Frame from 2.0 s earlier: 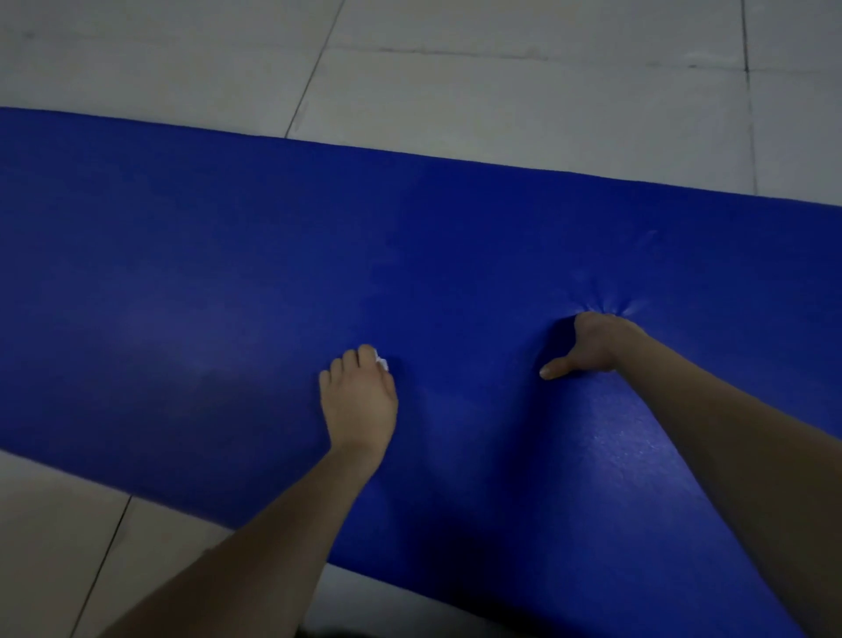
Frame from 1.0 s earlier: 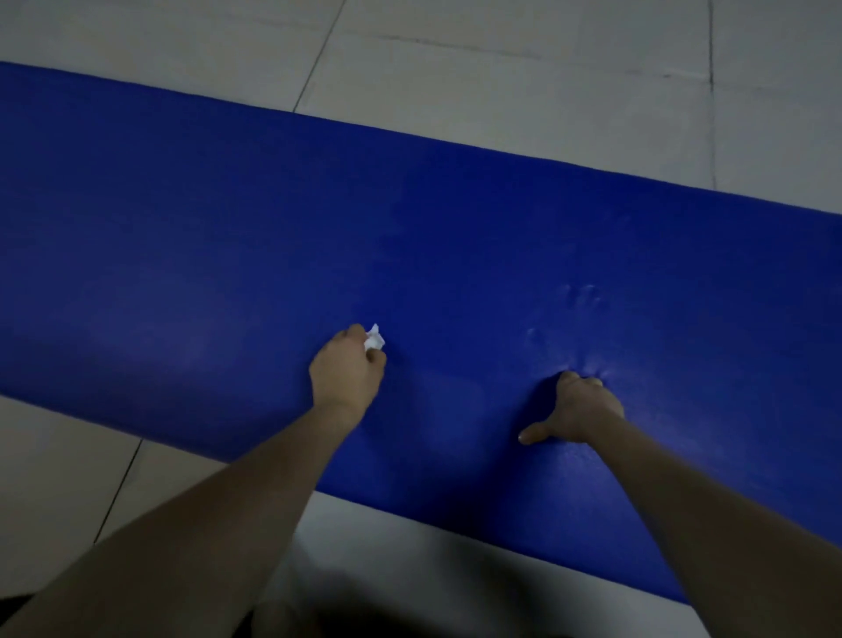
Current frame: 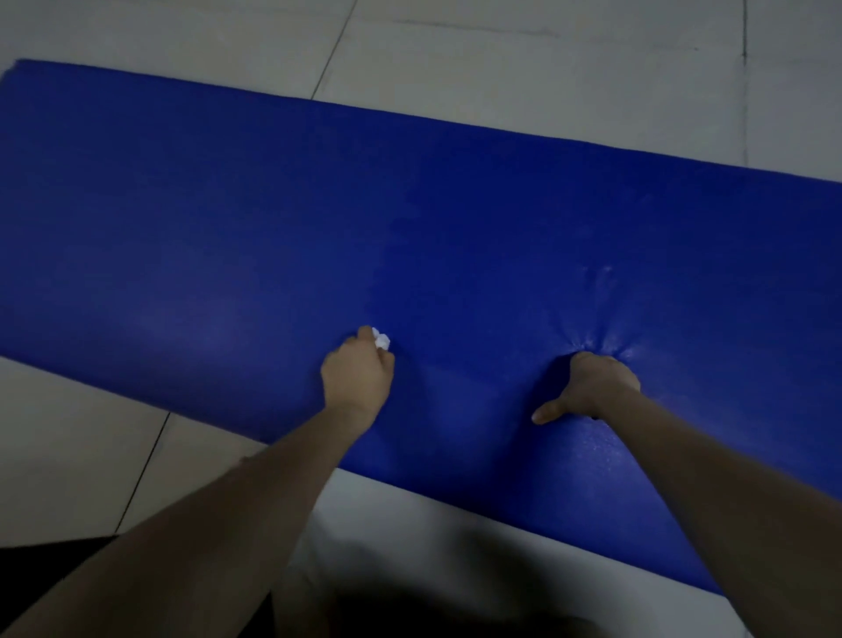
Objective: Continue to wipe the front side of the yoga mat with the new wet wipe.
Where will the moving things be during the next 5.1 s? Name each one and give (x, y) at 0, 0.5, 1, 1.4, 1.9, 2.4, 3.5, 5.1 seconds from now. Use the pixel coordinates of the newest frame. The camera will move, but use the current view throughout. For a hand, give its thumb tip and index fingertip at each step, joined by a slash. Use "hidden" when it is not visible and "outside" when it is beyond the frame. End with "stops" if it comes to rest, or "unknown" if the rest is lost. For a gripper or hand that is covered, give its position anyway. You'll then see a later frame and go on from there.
white wet wipe: (380, 339) (508, 393) (381, 363) (533, 420) (353, 372) (532, 447) (522, 469) (329, 434)
left hand: (379, 341)/(371, 337) (493, 400)/(483, 404) (378, 366)/(372, 377) (519, 431)/(517, 430) (346, 374)/(341, 383) (519, 459)/(517, 450) (517, 466)/(500, 472) (330, 434)/(326, 431)
right hand: (530, 422)/(574, 382) (528, 422)/(572, 383) (530, 423)/(577, 387) (528, 421)/(577, 385) (533, 422)/(579, 386) (530, 423)/(579, 392) (523, 517)/(579, 445) (530, 498)/(576, 441)

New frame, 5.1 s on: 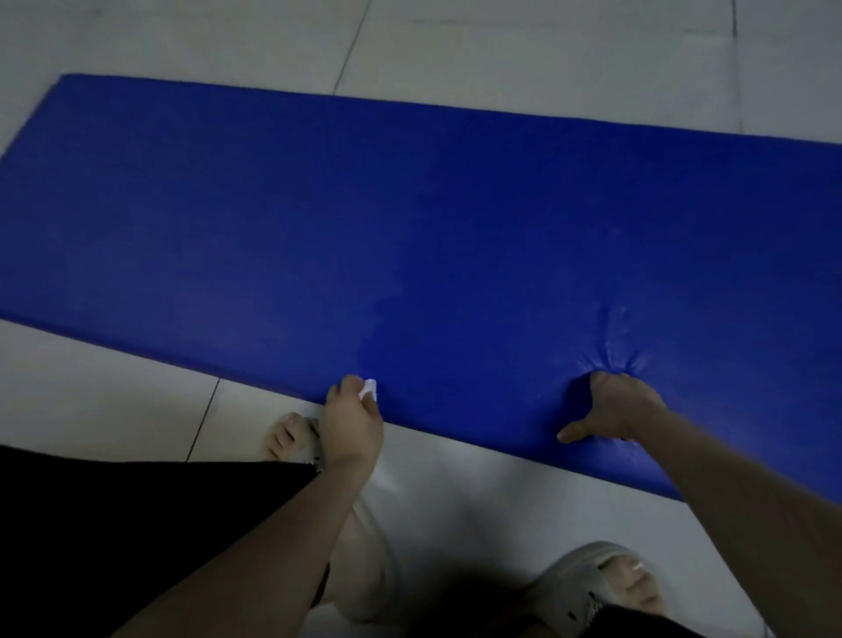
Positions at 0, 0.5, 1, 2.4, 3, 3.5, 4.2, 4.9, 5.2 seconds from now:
white wet wipe: (368, 388) (356, 365) (340, 336) (537, 383) (637, 398) (671, 450) (673, 446) (681, 458) (689, 459)
blue yoga mat: (401, 239) (400, 248) (410, 229) (580, 234) (576, 230) (623, 266) (630, 274) stops
right hand: (554, 437)/(594, 389) (519, 426)/(547, 440) (549, 396)/(566, 398) (526, 387)/(533, 396) (644, 397)/(645, 398) (671, 454)/(675, 452) (679, 448)/(672, 459) (660, 445)/(675, 469) (678, 450)/(684, 479)

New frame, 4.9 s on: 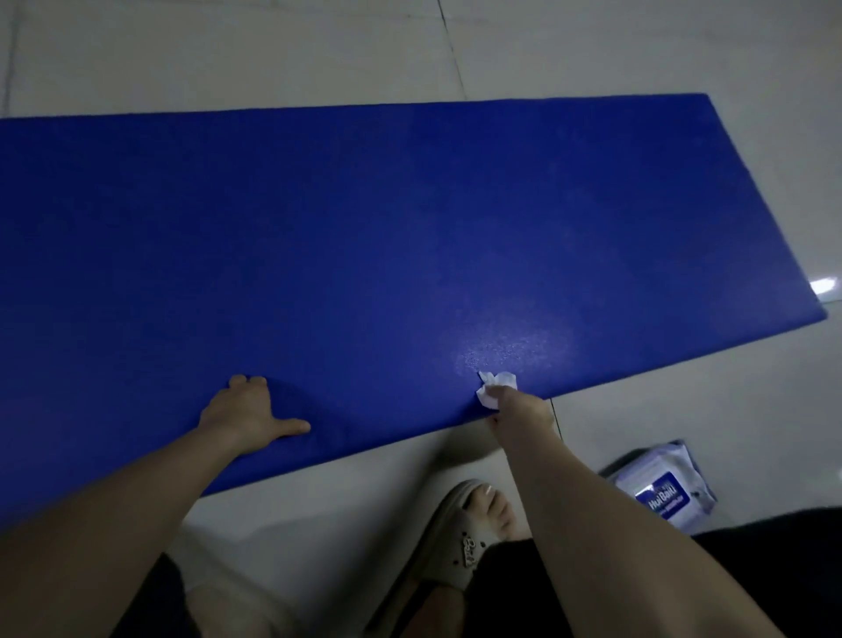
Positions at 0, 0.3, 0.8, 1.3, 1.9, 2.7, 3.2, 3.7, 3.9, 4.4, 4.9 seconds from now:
white wet wipe: (496, 388) (501, 387) (498, 403) (488, 399) (343, 423) (371, 389) (469, 358) (362, 364) (341, 375) (471, 322) (345, 345)
left hand: (316, 423)/(263, 389) (315, 426)/(264, 396) (312, 437)/(272, 369) (312, 439)/(276, 379) (313, 436)/(277, 378) (312, 435)/(279, 378) (313, 434)/(279, 379) (311, 436)/(279, 382) (309, 437)/(278, 383) (279, 363)/(247, 307) (287, 368)/(254, 309)
right hand: (479, 386)/(496, 397) (491, 384)/(502, 404) (490, 408)/(500, 413) (500, 395)/(494, 399) (341, 421)/(346, 422) (374, 384)/(377, 392) (475, 357)/(477, 361) (365, 360)/(369, 368) (346, 363)/(357, 376) (474, 321)/(479, 332) (351, 345)/(355, 346)

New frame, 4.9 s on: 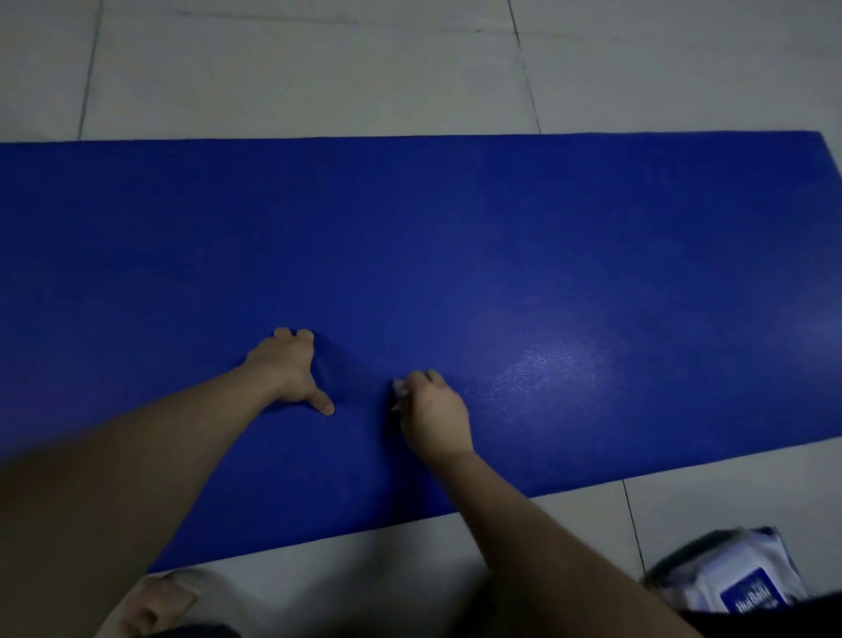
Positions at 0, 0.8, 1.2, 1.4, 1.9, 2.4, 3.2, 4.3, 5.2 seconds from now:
white wet wipe: (400, 392) (386, 370) (501, 341) (546, 333) (374, 348) (536, 313) (507, 301) (531, 276) (489, 258)
left hand: (339, 415)/(307, 344) (339, 413)/(307, 348) (339, 413)/(309, 347) (339, 414)/(308, 348) (340, 413)/(309, 348) (340, 413)/(310, 348) (329, 376)/(299, 338) (324, 356)/(306, 292) (324, 358)/(306, 295)
right hand: (407, 393)/(410, 393) (394, 371)/(397, 372) (508, 349)/(510, 349) (553, 337)/(559, 341) (383, 349)/(387, 347) (541, 318)/(548, 319) (518, 309)/(519, 305) (539, 287)/(543, 282) (496, 264)/(502, 262)

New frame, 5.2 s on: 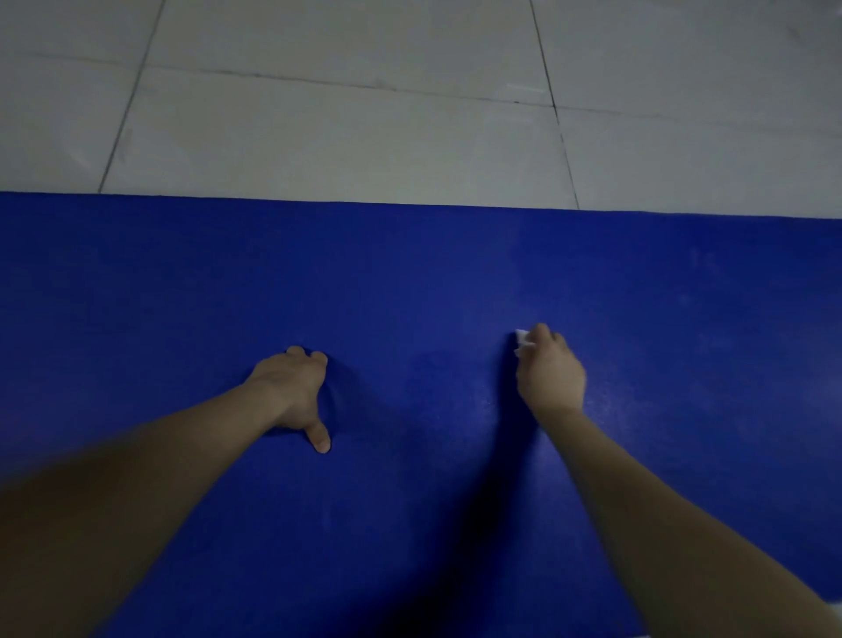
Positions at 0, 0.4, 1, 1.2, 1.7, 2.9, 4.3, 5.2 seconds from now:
white wet wipe: (522, 342) (495, 327) (529, 319) (559, 317) (400, 319) (475, 279) (472, 252) (503, 240)
left hand: (333, 454)/(319, 372) (334, 453)/(319, 367) (334, 451)/(320, 369) (334, 451)/(320, 370) (332, 451)/(319, 369) (341, 389)/(319, 270) stops
right hand: (530, 350)/(537, 347) (501, 341)/(508, 331) (537, 330)/(545, 325) (563, 328)/(571, 326) (416, 330)/(416, 322) (476, 290)/(487, 299) (482, 253)/(488, 256) (511, 243)/(517, 242)

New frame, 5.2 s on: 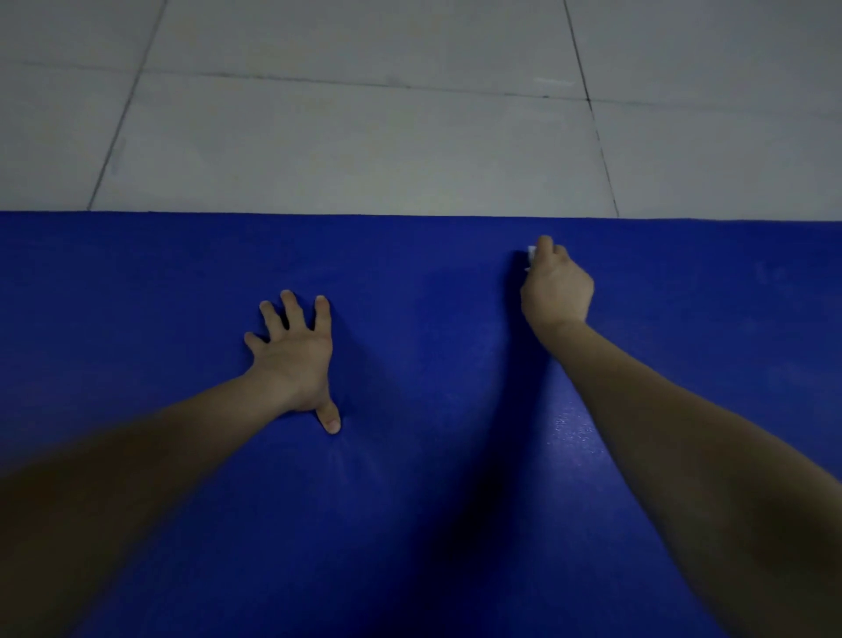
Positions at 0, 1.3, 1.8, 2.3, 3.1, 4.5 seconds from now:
white wet wipe: (531, 257) (421, 243) (595, 232) (428, 225) (424, 231) (457, 250)
left hand: (343, 433)/(320, 292) (344, 431)/(322, 291) (344, 433)/(322, 291) (342, 432)/(320, 291) (381, 307)/(368, 287) (439, 245)/(445, 257)
right hand: (541, 259)/(547, 257) (438, 251)/(437, 244) (601, 243)/(615, 238) (440, 235)/(443, 223) (475, 331)/(506, 293) (476, 331)/(513, 298)

